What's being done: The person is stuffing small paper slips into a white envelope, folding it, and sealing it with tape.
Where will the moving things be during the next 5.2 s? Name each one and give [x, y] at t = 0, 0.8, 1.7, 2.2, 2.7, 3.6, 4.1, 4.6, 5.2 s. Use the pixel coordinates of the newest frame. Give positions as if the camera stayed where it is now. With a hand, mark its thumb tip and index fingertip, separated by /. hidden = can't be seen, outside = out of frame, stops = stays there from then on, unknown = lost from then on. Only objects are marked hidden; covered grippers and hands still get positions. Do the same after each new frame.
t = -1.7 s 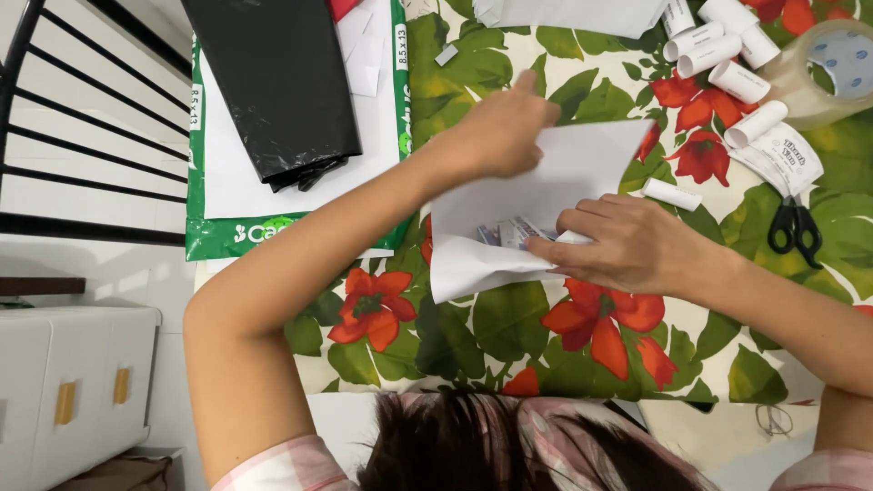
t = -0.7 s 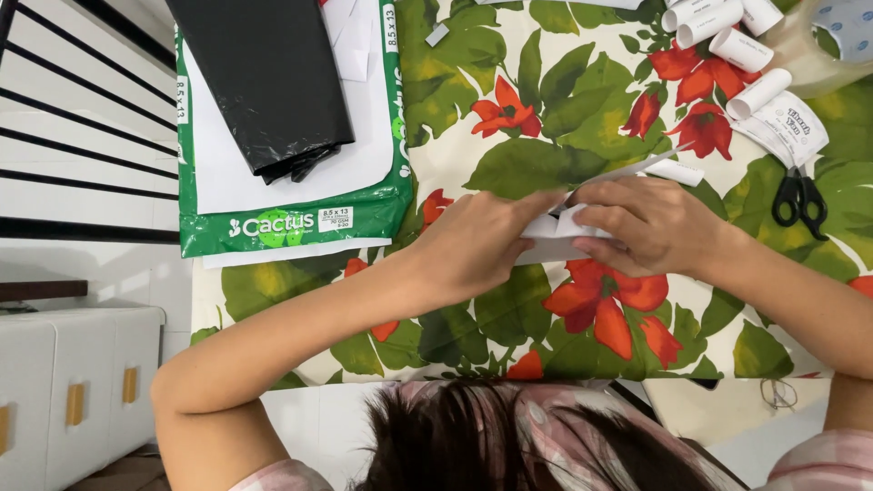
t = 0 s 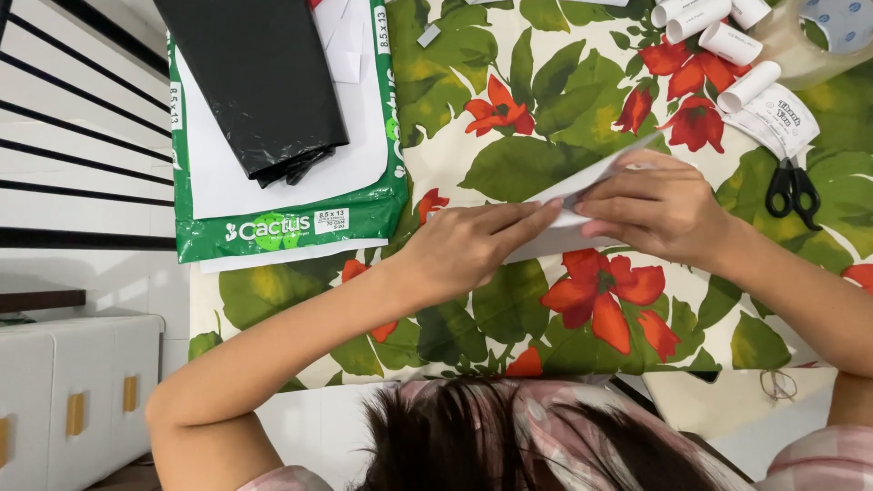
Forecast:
white folded paper envelope: [566, 211] [559, 214] [542, 219] [529, 201] [527, 176] [535, 177] [538, 191] [534, 193] [538, 199]
left hand: [482, 234]/[553, 206] [500, 204]/[536, 199] [515, 195]/[529, 189] [504, 151]/[511, 144] [482, 123]/[492, 129] [453, 144]/[433, 129] [483, 154]/[481, 150] [484, 149]/[483, 152] [462, 116]/[465, 107]
right hand: [582, 231]/[580, 208] [585, 196]/[588, 188] [585, 192]/[560, 147] [560, 148]/[556, 134] [540, 129]/[536, 119] [572, 129]/[566, 111] [571, 140]/[561, 129] [539, 148]/[544, 142] [540, 155]/[545, 160]

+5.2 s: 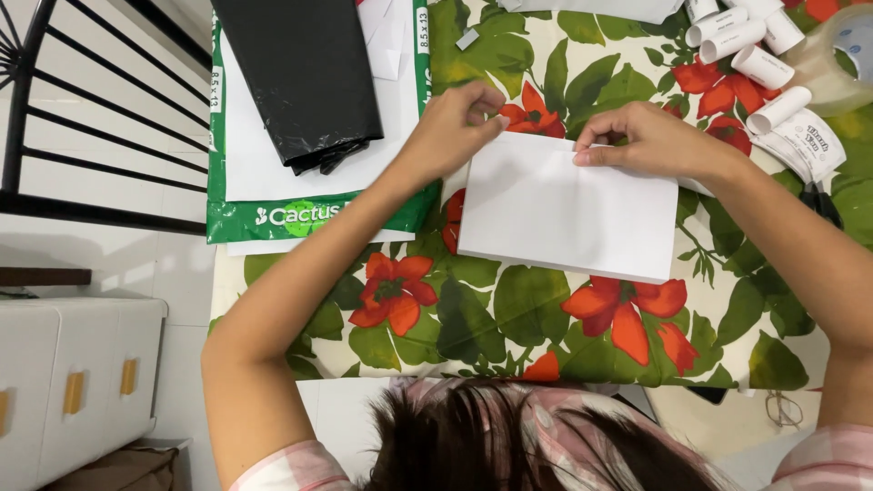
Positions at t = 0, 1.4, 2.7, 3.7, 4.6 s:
white folded paper envelope: [569, 205] [561, 209] [552, 221] [573, 196] [583, 211]
left hand: [501, 118]/[503, 110] [547, 160]/[538, 153] [541, 165]/[519, 179] [572, 141]/[549, 155] [578, 192]/[539, 196]
right hand: [574, 161]/[578, 167] [559, 170]/[567, 149] [569, 275]/[551, 185] [587, 242]/[598, 166] [592, 197]/[589, 187]

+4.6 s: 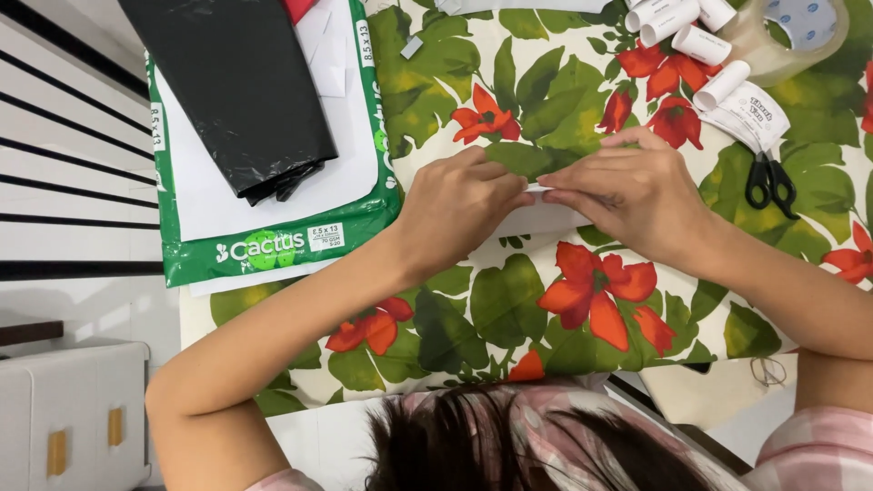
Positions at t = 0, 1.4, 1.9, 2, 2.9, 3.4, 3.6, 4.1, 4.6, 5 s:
white folded paper envelope: [543, 211] [528, 166] [532, 173] [534, 174] [533, 190] [533, 201] [528, 202] [538, 181] [532, 172] [518, 168]
left hand: [535, 194]/[497, 202] [453, 143]/[460, 113] [441, 139]/[475, 104] [434, 144]/[474, 112] [500, 152]/[491, 162] [515, 151]/[503, 159] [507, 148]/[486, 168] [450, 132]/[438, 140] [480, 117]/[472, 127] [462, 116]/[461, 123]
right hand: [550, 197]/[546, 187] [609, 104]/[600, 112] [514, 133]/[506, 137] [517, 137]/[506, 130] [648, 132]/[644, 129] [536, 154]/[530, 152] [524, 158]/[521, 152] [540, 135]/[535, 134] [562, 122]/[559, 121] [591, 135]/[569, 118]

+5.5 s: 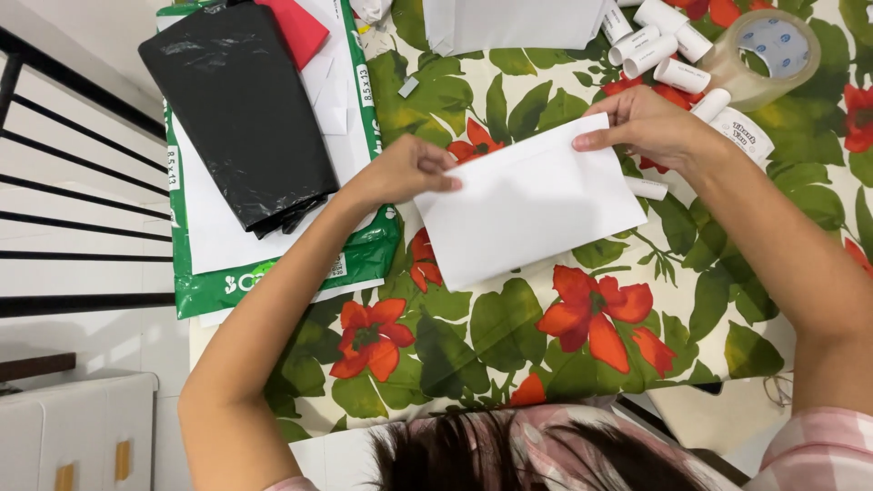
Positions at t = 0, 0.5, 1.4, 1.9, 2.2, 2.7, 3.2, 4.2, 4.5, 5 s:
white folded paper envelope: [529, 202] [572, 191] [557, 258] [542, 271] [543, 269] [581, 243] [550, 201] [527, 184] stops
left hand: [462, 186]/[460, 181] [500, 257]/[494, 242] [491, 228]/[501, 213] [484, 229]/[487, 209] [484, 231]/[487, 211] [484, 257]/[508, 246] [499, 279]/[438, 255] [446, 166]/[442, 157] [464, 180]/[452, 161] [468, 188]/[452, 176]
right hand: [577, 148]/[568, 135] [565, 123]/[566, 100] [604, 308]/[600, 298] [573, 328]/[554, 309] [572, 310]/[553, 299] [593, 301]/[579, 269] [606, 168]/[600, 162] [594, 218]/[597, 202] [588, 205]/[585, 191] [583, 213]/[582, 193]

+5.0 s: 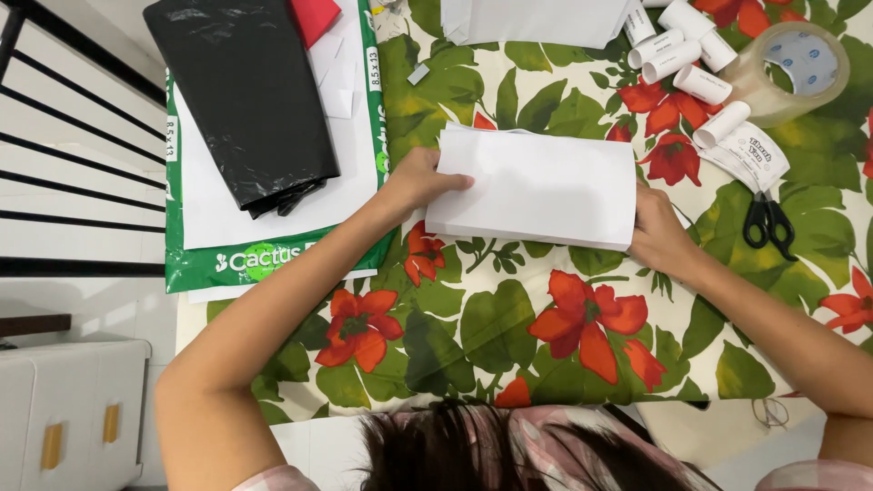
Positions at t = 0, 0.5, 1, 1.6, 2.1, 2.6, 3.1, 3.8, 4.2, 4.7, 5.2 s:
roll of clear packing tape: [787, 72] [787, 72] [787, 72] [787, 72] [787, 72] [787, 72] [787, 72] [842, 20] [737, 82] [661, 93] [669, 98]
left hand: [474, 185]/[459, 170] [473, 189]/[455, 174] [521, 154]/[531, 127] [522, 131]/[521, 133] [514, 140]/[512, 147] [533, 282]/[534, 167] [555, 242]/[530, 158] [557, 189]/[552, 111] [616, 159]/[636, 83] [635, 172]/[650, 78] [622, 180]/[603, 104]
right hand: [590, 219]/[590, 199] [590, 221]/[590, 200] [570, 189]/[548, 162] [542, 195]/[535, 154] [540, 198]/[540, 159] [545, 195]/[540, 162] [676, 146]/[674, 107] [799, 85]/[803, 79] [707, 167]/[739, 142] [638, 188]/[661, 148] [638, 194]/[662, 165]

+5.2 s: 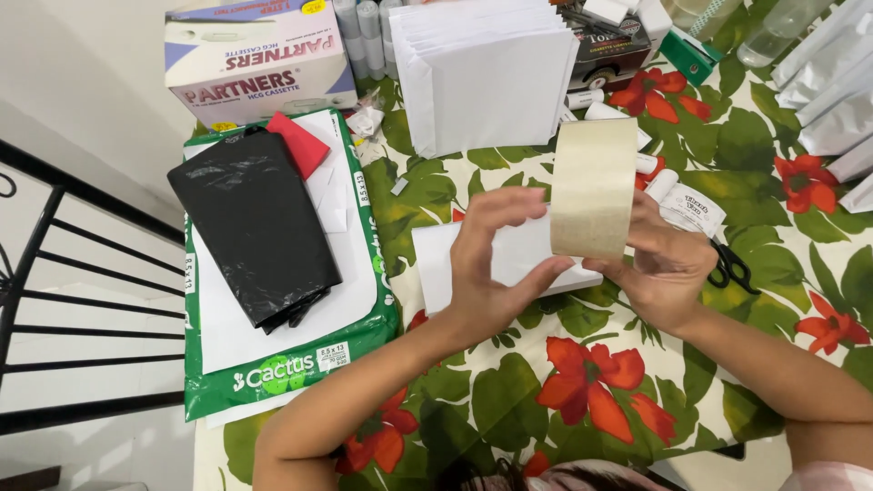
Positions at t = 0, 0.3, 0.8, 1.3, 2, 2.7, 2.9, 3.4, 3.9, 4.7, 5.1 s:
roll of clear packing tape: [593, 188] [580, 196] [581, 197] [581, 201] [589, 213] [585, 215] [586, 216] [583, 220] [579, 222] [534, 223] [524, 223]
left hand: [568, 258]/[539, 208] [535, 222]/[548, 234] [526, 234]/[556, 217] [514, 236]/[548, 225] [514, 252]/[545, 253] [505, 261]/[543, 250] [510, 253]/[546, 245] [506, 264]/[543, 249] [517, 278]/[541, 254] [576, 278]/[554, 262] [567, 266]/[548, 264]
right hand: [591, 262]/[603, 238] [574, 260]/[590, 245] [568, 258]/[584, 248] [569, 256]/[583, 251] [590, 264]/[590, 276] [586, 269]/[590, 279] [587, 267]/[590, 278] [581, 271]/[584, 277] [571, 275]/[577, 278] [582, 256]/[594, 241] [582, 251]/[591, 250]

